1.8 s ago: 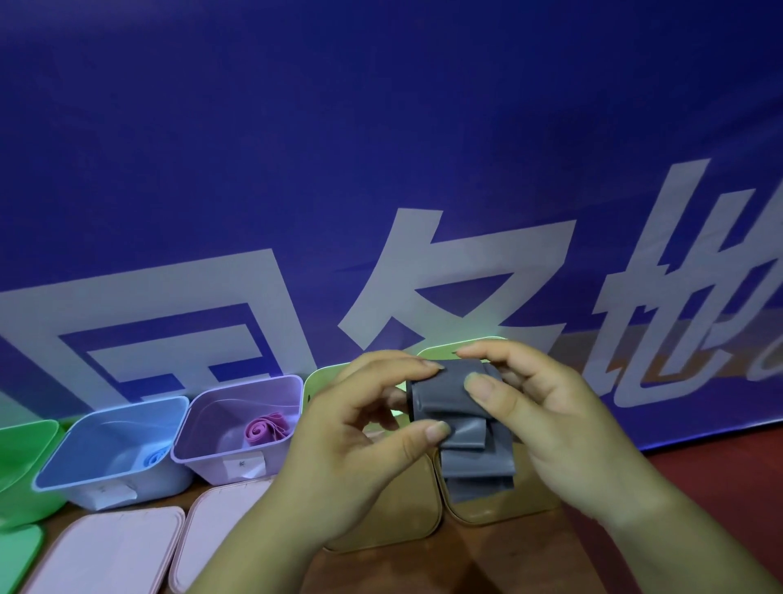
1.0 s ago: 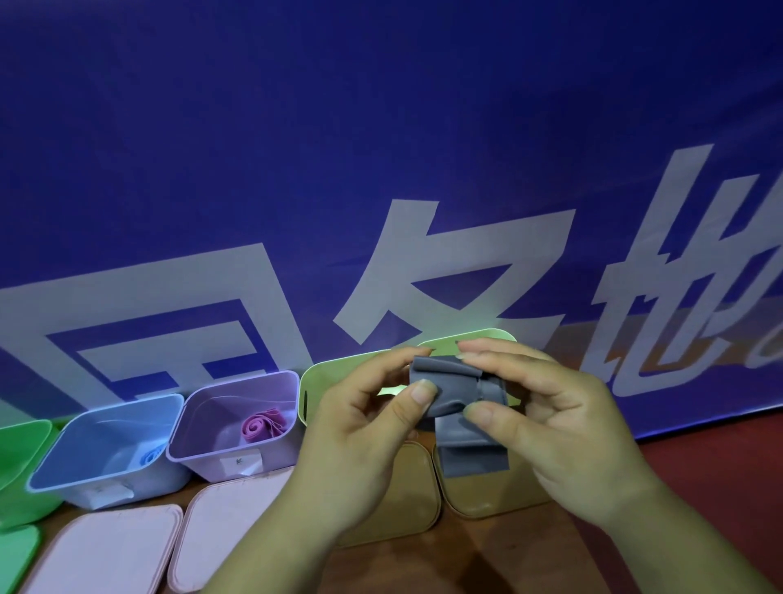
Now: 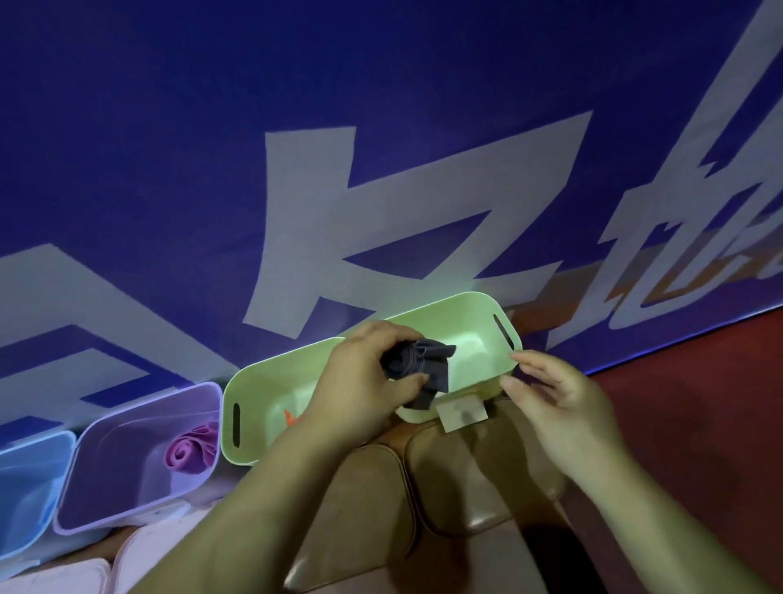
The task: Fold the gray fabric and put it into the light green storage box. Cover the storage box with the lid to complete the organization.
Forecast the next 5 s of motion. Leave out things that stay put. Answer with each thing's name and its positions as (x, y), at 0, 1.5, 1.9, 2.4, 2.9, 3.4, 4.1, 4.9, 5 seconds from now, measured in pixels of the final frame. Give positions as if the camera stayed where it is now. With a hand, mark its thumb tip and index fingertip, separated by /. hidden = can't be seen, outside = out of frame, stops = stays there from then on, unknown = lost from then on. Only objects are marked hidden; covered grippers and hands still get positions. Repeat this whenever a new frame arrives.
gray fabric band: (417, 365) (589, 480) (589, 480) hidden hidden hidden hidden hidden hidden
brown lid: (483, 468) (601, 505) (553, 405) (461, 337) (446, 342) (444, 345) stops
left hand: (419, 378)/(422, 339) (574, 432)/(580, 426) (488, 419)/(489, 389) (401, 345)/(387, 314) (408, 357)/(382, 327) (407, 358)/(377, 333) (415, 362)/(382, 332) (418, 366)/(386, 334) (419, 368)/(387, 336)
right hand: (501, 384)/(507, 353) (591, 493)/(619, 451) (561, 497)/(558, 428) (499, 388)/(506, 322) (480, 384)/(486, 330) (471, 384)/(479, 329) (464, 384)/(476, 332) (462, 338)/(477, 297) (464, 342)/(479, 300)

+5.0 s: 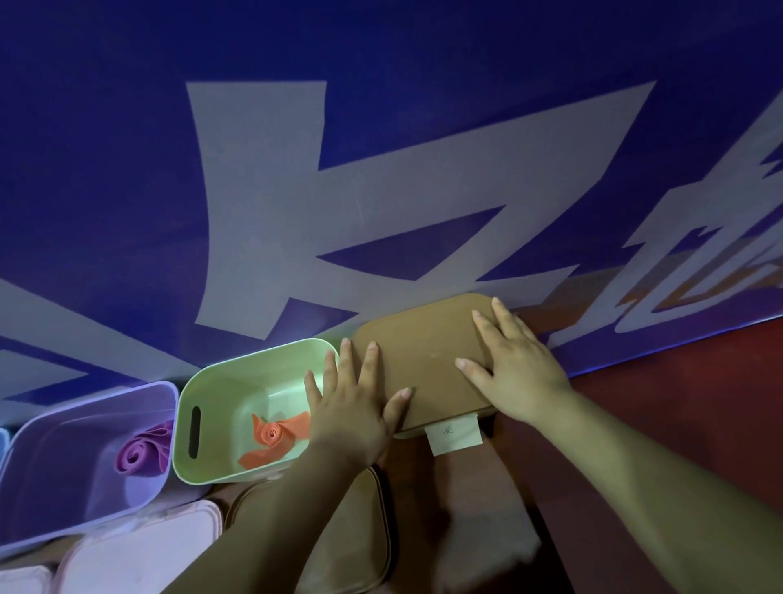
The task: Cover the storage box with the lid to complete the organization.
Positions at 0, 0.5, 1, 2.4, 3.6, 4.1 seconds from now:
brown lid: (328, 536) (328, 536) (328, 536) outside (265, 406) (269, 407)
left hand: (404, 386)/(371, 343) (394, 393)/(361, 347) outside/(292, 588) outside (246, 477)/(227, 400) (241, 476)/(208, 393)
right hand: (459, 358)/(480, 308) (457, 363)/(476, 309) outside/(372, 543) outside/(249, 592) (281, 469)/(276, 369) (283, 465)/(280, 372)

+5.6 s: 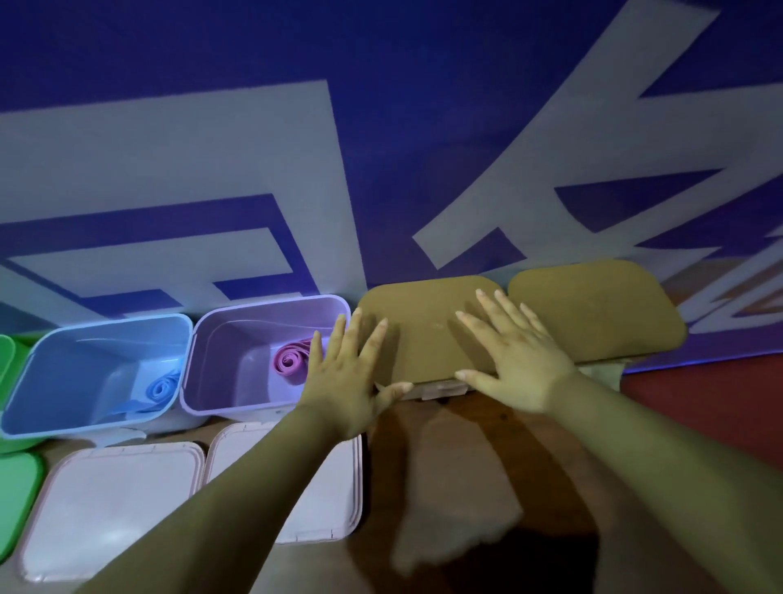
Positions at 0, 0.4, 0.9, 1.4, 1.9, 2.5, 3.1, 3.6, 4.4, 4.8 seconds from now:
pale pink lid: (279, 478) (279, 478) (318, 496) (362, 524) (338, 532) (235, 380) (272, 351) stops
left hand: (407, 381)/(383, 320) (288, 547)/(274, 487) outside/(300, 525) outside/(280, 517) outside/(239, 553) (195, 470)/(179, 387) (241, 408)/(222, 348) (241, 403)/(228, 347) (231, 389)/(203, 340) (235, 381)/(207, 332)
right hand: (459, 372)/(460, 310) (367, 530)/(366, 485) (384, 574)/(371, 507) (399, 553)/(401, 500) (424, 455)/(425, 436) (265, 420)/(278, 348) (288, 407)/(305, 335) (288, 398)/(311, 335) (284, 396)/(298, 338) (287, 398)/(296, 341)

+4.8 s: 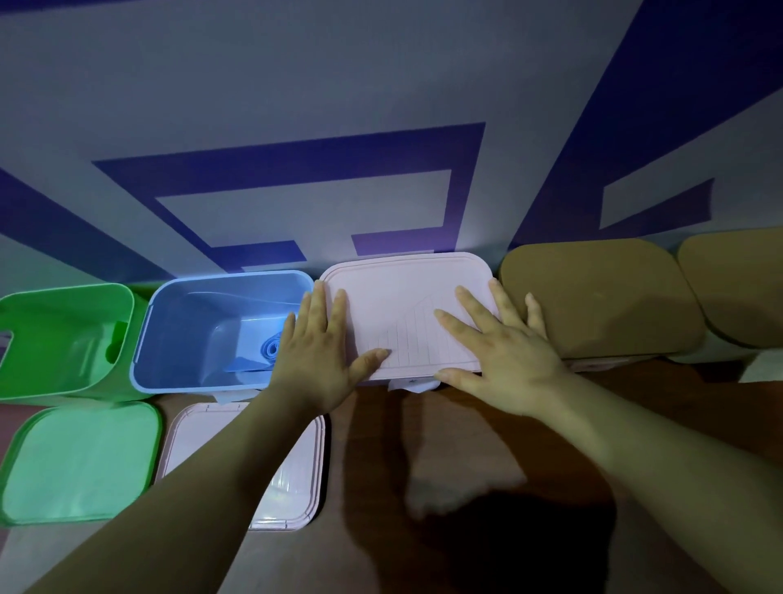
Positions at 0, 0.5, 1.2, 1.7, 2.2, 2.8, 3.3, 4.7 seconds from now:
pale pink lid: (235, 463) (235, 463) (235, 463) (235, 463) (277, 467) (336, 527) (350, 551) (226, 335)
left hand: (380, 345)/(337, 290) (383, 345)/(341, 291) (387, 345)/(343, 291) (254, 517)/(232, 470) (254, 554)/(242, 493) (250, 584)/(228, 512) outside (187, 403)/(174, 335)
right hand: (442, 368)/(442, 305) (450, 335)/(454, 281) (452, 336)/(459, 276) (362, 487)/(363, 437) (319, 538)/(325, 466) (359, 560)/(353, 501) (437, 487)/(423, 472) (235, 402)/(249, 313)

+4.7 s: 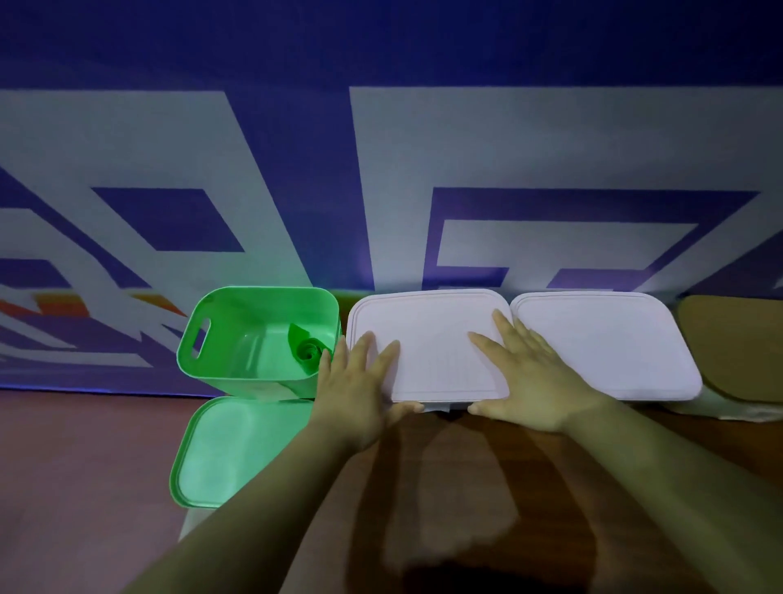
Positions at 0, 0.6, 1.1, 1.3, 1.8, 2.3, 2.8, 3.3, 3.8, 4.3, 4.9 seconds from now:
green lid: (235, 447) (235, 447) (235, 447) (235, 447) (235, 447) (258, 451) (305, 464) (363, 550) (361, 530) (243, 424) (263, 334)
left hand: (417, 402)/(393, 339) (415, 382)/(396, 334) (408, 379)/(388, 325) (409, 378)/(387, 324) (304, 467)/(283, 419) (239, 488)/(224, 444) (281, 506)/(258, 456) (313, 554)/(268, 458) outside/(302, 547) (182, 522)/(186, 408) (231, 384)/(218, 313)
right hand: (470, 405)/(474, 327) (472, 396)/(477, 330) (463, 386)/(471, 328) (464, 387)/(471, 329) (398, 473)/(390, 433) (306, 508)/(304, 454) (350, 531)/(348, 479) (418, 469)/(415, 446) (443, 462)/(437, 445) (253, 548)/(287, 397) (271, 392)/(293, 308)

